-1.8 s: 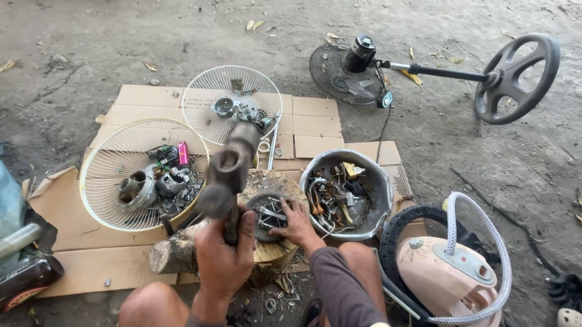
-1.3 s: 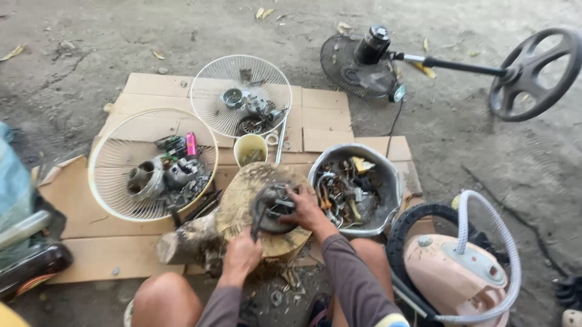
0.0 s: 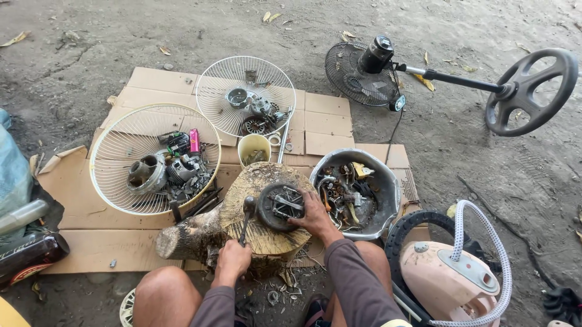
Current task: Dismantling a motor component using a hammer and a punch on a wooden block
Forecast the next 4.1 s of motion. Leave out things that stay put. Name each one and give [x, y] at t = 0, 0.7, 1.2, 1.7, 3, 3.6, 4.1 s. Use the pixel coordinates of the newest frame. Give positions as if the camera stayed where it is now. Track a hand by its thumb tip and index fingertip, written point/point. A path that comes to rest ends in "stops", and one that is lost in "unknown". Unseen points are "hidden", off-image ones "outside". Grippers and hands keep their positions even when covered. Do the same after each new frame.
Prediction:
ball-peen hammer: [244, 231] [246, 230] [250, 226] [250, 227] [247, 238] [265, 251] [282, 254]
ribbed metal component: [288, 203] [288, 204] [289, 199] [284, 199] [279, 221] [284, 227] [287, 223]
left hand: [247, 245]/[242, 252] [248, 246]/[246, 251] [250, 245]/[249, 250] [252, 243]/[252, 248] [259, 251]/[257, 262] [269, 261]/[266, 263] [338, 247]/[339, 235]
right hand: [291, 223]/[296, 187] [296, 214]/[299, 195] [299, 217]/[298, 207] [280, 227]/[285, 177] [283, 247]/[290, 204] [284, 245]/[294, 207] [287, 242]/[295, 205]

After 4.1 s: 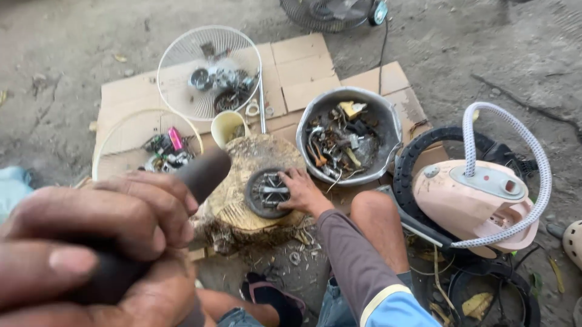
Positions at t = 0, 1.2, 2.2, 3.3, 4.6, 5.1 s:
ball-peen hammer: [118, 263] [219, 198] [227, 213] [224, 221] stops
round iron weight plate: [270, 193] [270, 193] [270, 193] [268, 169] [275, 213] [264, 193]
ribbed metal component: [275, 192] [278, 190] [295, 184] [295, 160] [300, 186] [293, 183]
left hand: [185, 238]/[98, 246] [234, 209]/[234, 213] [239, 222]/[230, 216] [288, 190]/[275, 172] [292, 230]/[280, 210] [282, 217]/[277, 199]
right hand: [279, 209]/[278, 171] [282, 211]/[281, 173] [290, 198]/[307, 171] [313, 151]/[284, 154] [296, 211]/[311, 166] [287, 208]/[303, 164]

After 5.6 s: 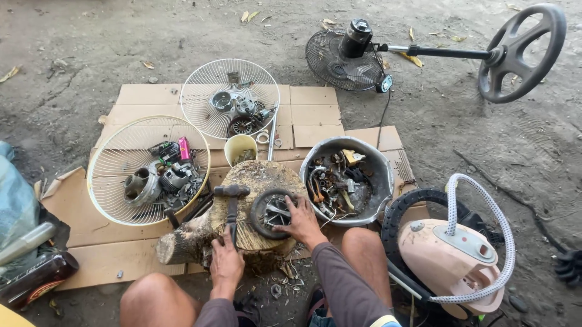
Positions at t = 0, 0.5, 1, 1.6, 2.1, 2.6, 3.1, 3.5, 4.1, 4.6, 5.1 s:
ball-peen hammer: [231, 226] [240, 229] [254, 239] [257, 240] [260, 241] [184, 245] [257, 232] [252, 220] [250, 226] [254, 224] [255, 226]
ribbed metal component: [278, 213] [278, 216] [277, 217] [277, 216] [277, 216] [277, 217] [276, 217] [274, 209] [273, 201] [275, 202] [278, 201]
left hand: [237, 252]/[225, 223] [243, 250]/[234, 242] [249, 255]/[245, 251] [261, 255]/[258, 257] [267, 252]/[262, 249] [264, 223]/[257, 219] [261, 244]/[259, 245] [260, 234]/[257, 237] [257, 241]/[257, 242] stops
right hand: [274, 232]/[286, 195] [277, 233]/[289, 200] [275, 233]/[286, 198] [275, 234]/[286, 197] [274, 228]/[282, 194] [273, 232]/[280, 197] [269, 228]/[280, 198] [268, 219]/[281, 189] [268, 220]/[280, 189] [269, 215]/[283, 184] [272, 219]/[282, 189]

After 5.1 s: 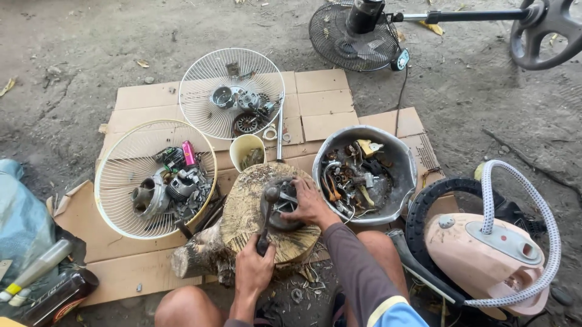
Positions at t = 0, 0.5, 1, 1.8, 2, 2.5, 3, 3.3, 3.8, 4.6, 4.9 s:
ball-peen hammer: [265, 233] [264, 239] [192, 266] [262, 234] [263, 234] [145, 313] [239, 231] [241, 247] [248, 244] stops
round iron weight plate: [285, 203] [285, 203] [285, 203] [285, 203] [285, 203] [285, 203] [285, 203] [285, 203] [274, 220] [281, 244] [283, 234]
ribbed metal component: [287, 200] [281, 220] [281, 217] [284, 214] [282, 211] [283, 210] [284, 210] [283, 204] [288, 205] [294, 230] [294, 227]
left hand: [272, 245]/[271, 249] [267, 252]/[267, 244] [250, 258]/[250, 250] [268, 241]/[268, 242] [268, 245]/[268, 246] [199, 271]/[198, 248] [249, 239]/[248, 242] [248, 259]/[252, 266] [253, 258]/[257, 266] stops
right hand: [282, 219]/[291, 186] [279, 233]/[281, 197] [279, 233]/[284, 195] [279, 231]/[288, 194] [278, 229]/[287, 193] [279, 226]/[287, 191] [278, 224]/[288, 188] [278, 221]/[289, 183] [278, 222]/[282, 181] [289, 263]/[302, 210] [293, 256]/[300, 206]

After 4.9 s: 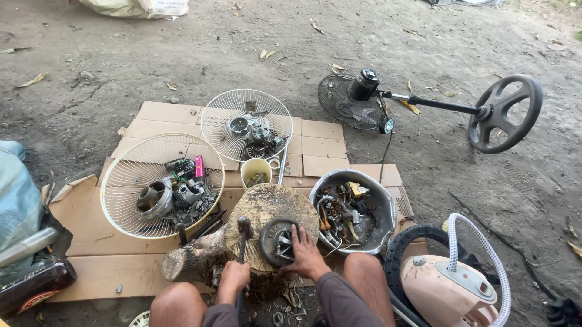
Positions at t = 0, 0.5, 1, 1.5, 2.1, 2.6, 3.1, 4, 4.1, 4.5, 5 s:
ball-peen hammer: [242, 251] [241, 252] [242, 251] [241, 250] [240, 254] [259, 247] [260, 213] [262, 245] [259, 251] [255, 230] [264, 248]
round iron weight plate: [282, 242] [283, 230] stops
ribbed metal component: [286, 243] [290, 237] [293, 228] [288, 226] [284, 235] stops
left hand: [246, 264]/[249, 275] [245, 265]/[248, 273] [246, 265]/[247, 273] [245, 265]/[247, 272] [244, 266]/[246, 275] [263, 257]/[261, 254] [280, 232]/[279, 226] [264, 252]/[261, 247] [262, 259]/[261, 261] [265, 241]/[266, 247] [266, 256]/[264, 256]
right hand: [281, 271]/[294, 225] [293, 257]/[297, 221] [306, 224]/[296, 227] [294, 239]/[289, 223] [284, 253]/[291, 217] [280, 253]/[290, 219] stops

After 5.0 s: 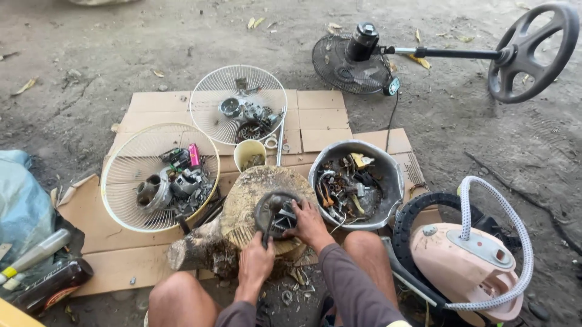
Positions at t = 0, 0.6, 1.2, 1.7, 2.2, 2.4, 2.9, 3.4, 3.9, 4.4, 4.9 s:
ball-peen hammer: [267, 232] [179, 232] [249, 227] [253, 235] [257, 233] [258, 231] [257, 230] [275, 227] [198, 232] [257, 227] [249, 243]
ribbed metal component: [285, 218] [284, 214] [287, 206] [289, 209] [295, 211] [293, 208] [291, 205] [292, 208] [285, 212] [287, 216] [286, 208]
left hand: [270, 240]/[269, 240] [193, 234]/[203, 211] [255, 239]/[255, 245] [260, 243]/[250, 243] [259, 244]/[259, 246] [261, 244]/[260, 245] [259, 241]/[256, 239] [279, 233]/[277, 238] [249, 218]/[257, 221] [262, 225]/[264, 225] [252, 256]/[255, 263]
right hand: [286, 235]/[293, 199] [283, 232]/[294, 198] [287, 229]/[298, 192] [306, 222]/[310, 207] [306, 228]/[309, 191] [291, 225]/[300, 192] [289, 224]/[294, 191] [286, 227]/[292, 194] [287, 228]/[288, 193] [285, 230]/[287, 194] [279, 226]/[288, 185]

